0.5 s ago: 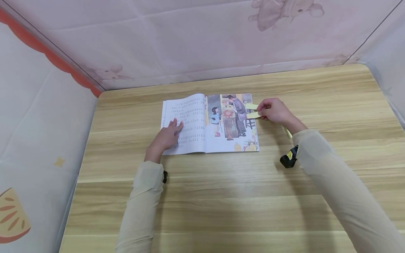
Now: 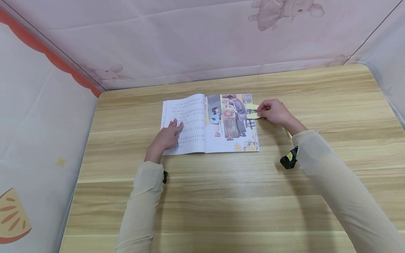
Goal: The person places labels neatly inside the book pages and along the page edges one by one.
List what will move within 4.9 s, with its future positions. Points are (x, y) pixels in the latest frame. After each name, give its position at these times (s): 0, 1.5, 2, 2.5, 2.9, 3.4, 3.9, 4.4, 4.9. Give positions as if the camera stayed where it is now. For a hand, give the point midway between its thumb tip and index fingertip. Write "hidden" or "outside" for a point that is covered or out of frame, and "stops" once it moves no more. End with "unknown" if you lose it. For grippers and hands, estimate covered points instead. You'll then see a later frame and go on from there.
right hand: (255, 114) (257, 106) (249, 112) (250, 115) (255, 116) (250, 116) (252, 116) (250, 120) (253, 120)

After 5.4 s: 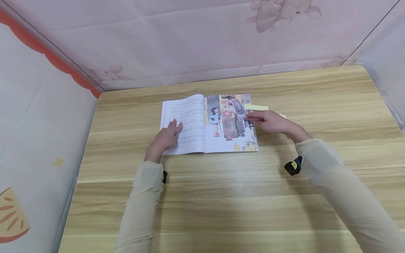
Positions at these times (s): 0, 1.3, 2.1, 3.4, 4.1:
right hand: (249, 119) (249, 119) (256, 116) (280, 114) (285, 121)

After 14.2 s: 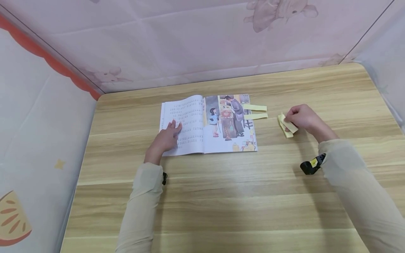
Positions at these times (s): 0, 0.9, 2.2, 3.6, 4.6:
yellow paper label strip: (289, 124) (291, 124) (290, 117) (289, 116) (273, 116)
right hand: (282, 121) (284, 120) (285, 115) (284, 115) (269, 116)

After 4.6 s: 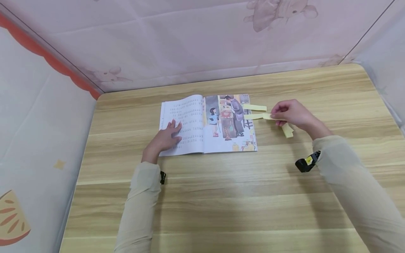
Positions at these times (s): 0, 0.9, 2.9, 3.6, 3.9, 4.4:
yellow paper label strip: (273, 117) (255, 121) (255, 124) stops
right hand: (269, 117) (254, 120) (253, 122) (253, 123) (255, 120) (255, 115)

